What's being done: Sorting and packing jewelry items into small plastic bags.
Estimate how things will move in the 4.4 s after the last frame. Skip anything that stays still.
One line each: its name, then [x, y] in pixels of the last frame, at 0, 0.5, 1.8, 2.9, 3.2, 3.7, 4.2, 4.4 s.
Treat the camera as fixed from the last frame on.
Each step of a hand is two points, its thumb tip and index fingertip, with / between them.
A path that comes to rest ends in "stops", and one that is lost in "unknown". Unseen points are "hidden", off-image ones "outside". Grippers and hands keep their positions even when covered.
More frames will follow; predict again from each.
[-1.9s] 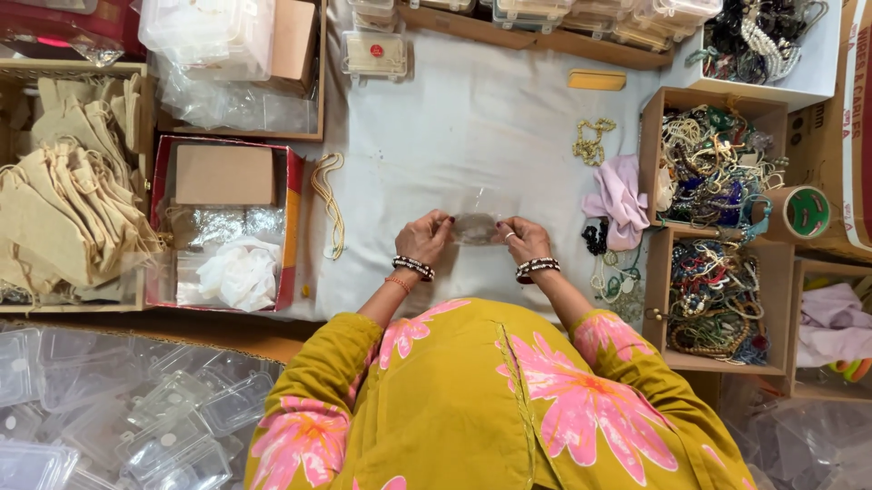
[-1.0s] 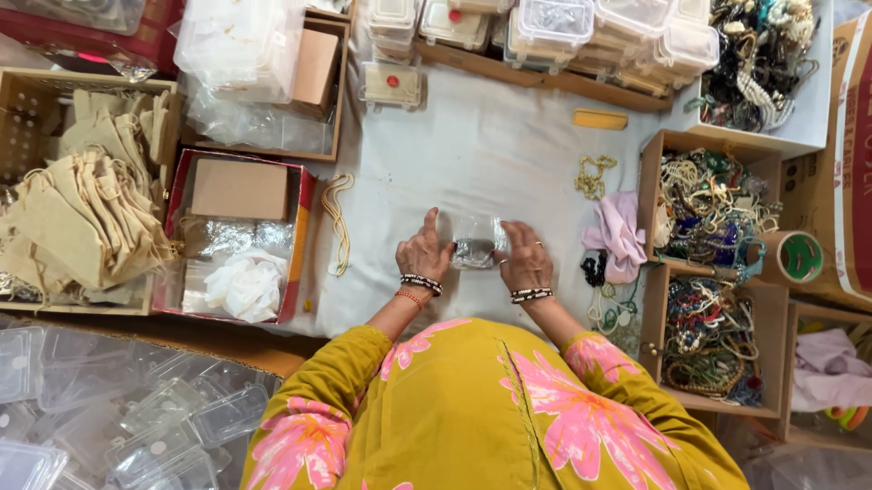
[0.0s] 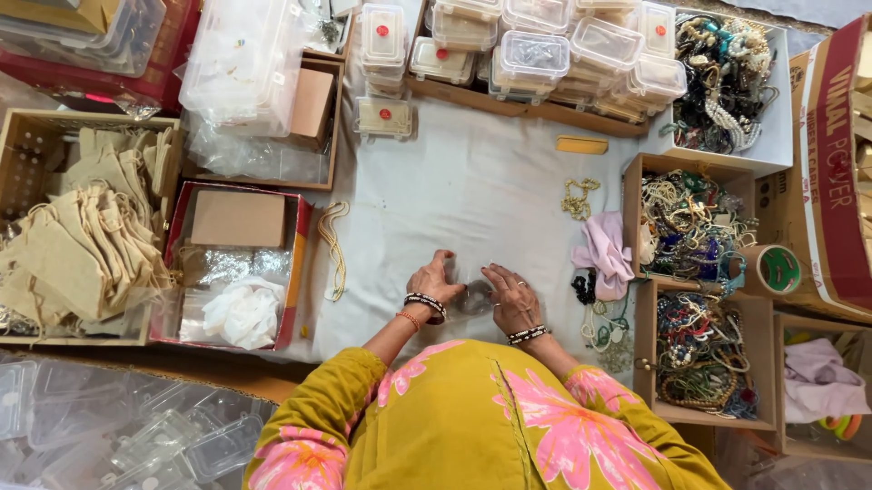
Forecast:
small clear plastic bag with dark jewelry: [474, 295] [477, 304] [475, 286] [471, 294] [476, 297] [466, 295] [476, 283] [513, 262]
left hand: [461, 286]/[446, 251] [458, 290]/[467, 270] [452, 257]/[437, 247] [465, 285]/[460, 288] [469, 288]/[458, 290] [460, 295]/[451, 285] [458, 280]/[461, 248] [445, 268]/[434, 247]
right hand: [496, 297]/[485, 270] [487, 292]/[501, 253] [493, 288]/[497, 281] [488, 287]/[493, 290] [485, 290]/[493, 296] [478, 302]/[489, 301] [484, 302]/[485, 282] [506, 274]/[504, 265]

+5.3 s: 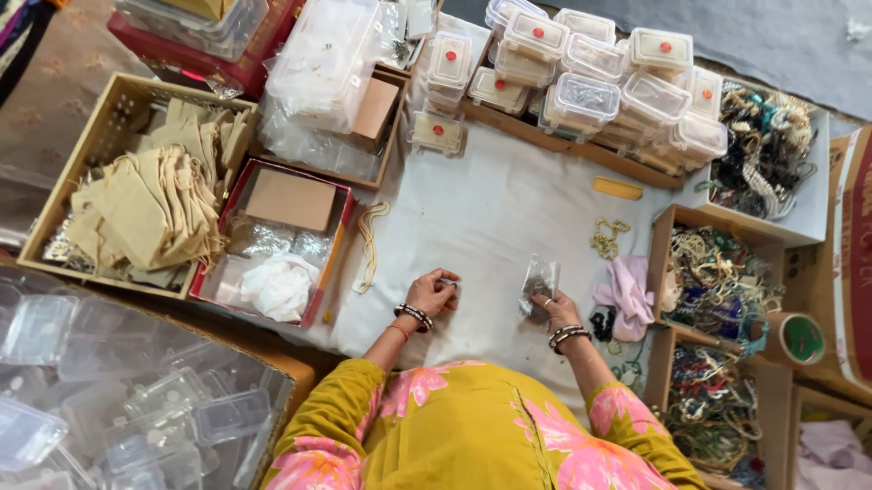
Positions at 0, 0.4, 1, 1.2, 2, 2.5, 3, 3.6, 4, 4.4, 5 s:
small clear plastic bag with dark jewelry: [538, 289] [509, 305] [495, 302] [513, 287] [509, 280] [517, 284] [519, 295] [515, 289] [515, 286] stops
beige drawstring pouch: hidden hidden hidden hidden [88, 208] [112, 199] [248, 146] [417, 247] [421, 246] stops
left hand: [452, 287]/[456, 280] [502, 303]/[501, 291] [469, 284]/[476, 279] [412, 280]/[418, 276] [123, 208]/[108, 207] [147, 205]/[122, 209] [270, 174]/[262, 170] [433, 269]/[437, 261] [439, 281]/[439, 267] [442, 280]/[441, 267] [433, 269]/[438, 268]
right hand: [536, 295]/[535, 288] [512, 306]/[506, 296] [504, 325]/[493, 305] [514, 305]/[507, 288] [511, 295]/[507, 283] [517, 300]/[516, 289] [518, 308]/[517, 298] [514, 304]/[513, 294] stops

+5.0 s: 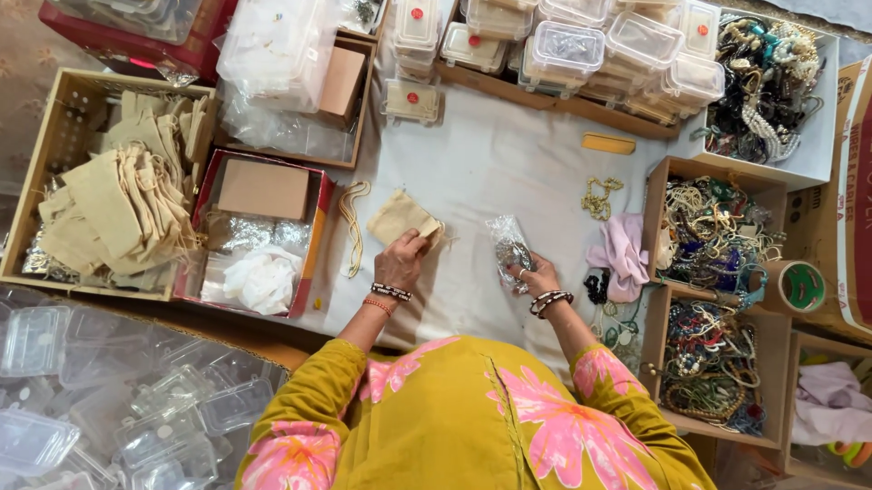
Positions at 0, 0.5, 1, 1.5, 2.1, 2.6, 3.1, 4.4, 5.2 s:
small clear plastic bag with dark jewelry: [511, 253] [463, 256] [463, 264] [472, 267] [467, 265] [481, 260] [473, 265] hidden hidden
beige drawstring pouch: [405, 222] [407, 227] [414, 221] [432, 226] [418, 227] [427, 237] [424, 239] [466, 236] [479, 269]
left hand: [419, 248]/[424, 247] [432, 255]/[435, 223] [434, 255]/[449, 228] [458, 273]/[473, 242] [441, 255]/[455, 228] [471, 280]/[478, 243] [451, 266]/[459, 245] [482, 270]/[494, 252] [482, 273]/[488, 247]
right hand: [508, 269]/[507, 260] [466, 279]/[469, 245] [462, 280]/[453, 250] [463, 279]/[460, 257] [457, 292]/[471, 250] [472, 266]/[476, 244] [474, 281]/[474, 266] [482, 267]/[491, 245] [495, 267]/[492, 253]

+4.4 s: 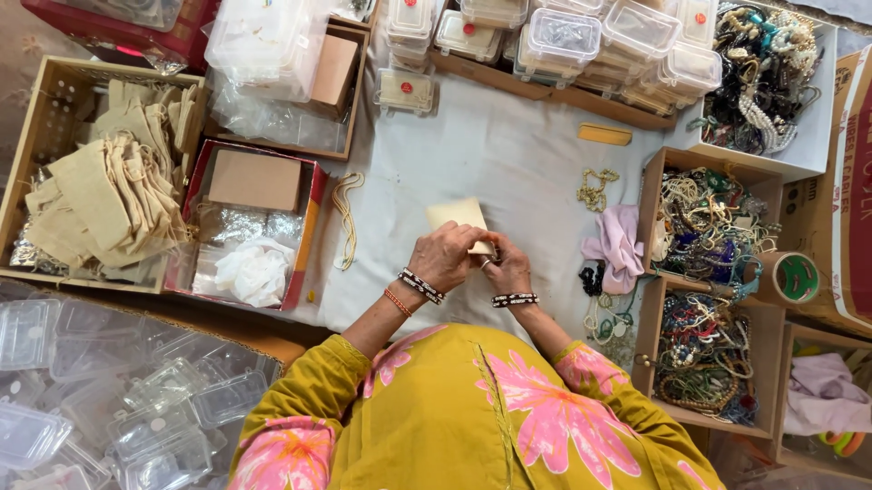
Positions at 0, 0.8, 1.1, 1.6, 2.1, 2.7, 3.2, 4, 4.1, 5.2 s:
beige drawstring pouch: [459, 223] [472, 256] [473, 272] [479, 274] [479, 274] [468, 277] [468, 276] [466, 270] stops
left hand: [475, 256]/[487, 238] [474, 260]/[480, 233] [477, 254]/[482, 231] [469, 253]/[471, 245] [470, 255]/[468, 250] [463, 258]/[463, 253] [465, 255]/[463, 248] [470, 255]/[467, 235] [471, 256]/[473, 242] [462, 271]/[462, 260]
right hand: [475, 255]/[484, 233] [487, 254]/[485, 240] [486, 253]/[484, 248] [490, 243]/[491, 244] [489, 256]/[486, 248] [468, 272]/[468, 257] [473, 269]/[465, 252] [481, 259]/[478, 251] [483, 257]/[479, 250] [489, 255]/[487, 246]

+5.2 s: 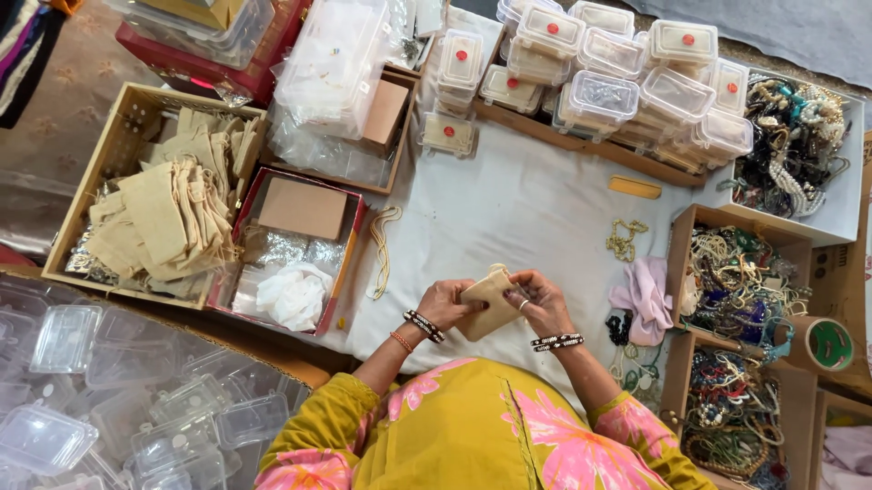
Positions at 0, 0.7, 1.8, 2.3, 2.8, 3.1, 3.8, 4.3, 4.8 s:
beige drawstring pouch: [488, 304] [443, 201] [433, 210] stops
light pink wiping cloth: [643, 299] [643, 299] [643, 299] [658, 288] [565, 295] [563, 300] [551, 311] [542, 312] [536, 307]
left hand: [482, 307]/[483, 296] [447, 217]/[454, 189] [447, 301]/[441, 267] [451, 299]/[447, 267] [452, 298]/[448, 268] [451, 298]/[446, 267] [465, 336]/[458, 304] [423, 319]/[416, 295] [409, 309]/[391, 274]
right hand: [508, 294]/[507, 285] [531, 312]/[541, 278] [531, 309]/[536, 280] [651, 297]/[641, 287] [545, 315]/[534, 286] [540, 315]/[537, 289] [530, 325]/[536, 293] stops

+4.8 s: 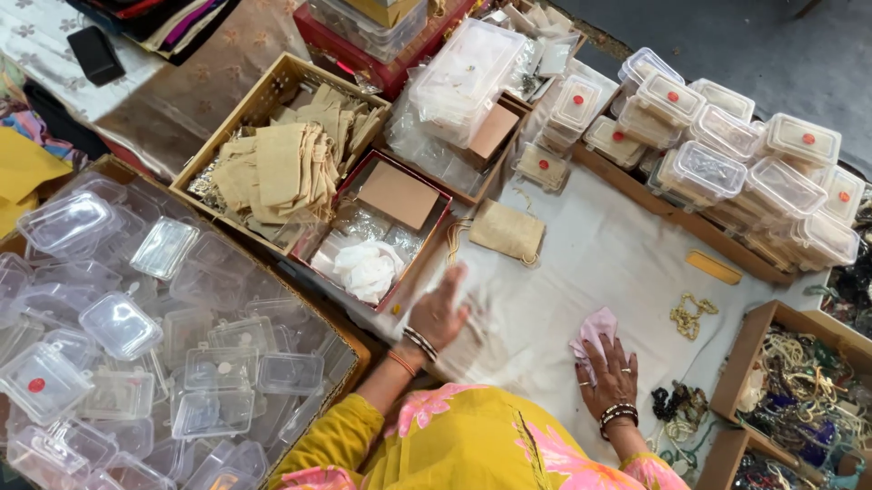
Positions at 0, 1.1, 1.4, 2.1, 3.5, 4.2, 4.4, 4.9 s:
light pink wiping cloth: [595, 333] [597, 333] [596, 332] [597, 327] [629, 332] [605, 345] [676, 337] [638, 336]
clear hinged plastic box: [218, 392] [218, 392] [218, 392] [205, 404] [571, 295] [559, 315] [565, 319] [590, 366]
left hand: [465, 307]/[461, 267] [392, 263]/[375, 203] [422, 267]/[417, 239] [261, 343]/[218, 326] [527, 276]/[529, 248] [530, 305]/[541, 295] [534, 307]/[546, 301] [585, 368]/[604, 376]
right hand: [580, 368]/[587, 340] [584, 367]/[591, 339] [584, 366]/[591, 337] [586, 358]/[590, 331] [646, 327]/[633, 315] [615, 332]/[600, 328] [672, 342]/[680, 327] [640, 343]/[637, 335]

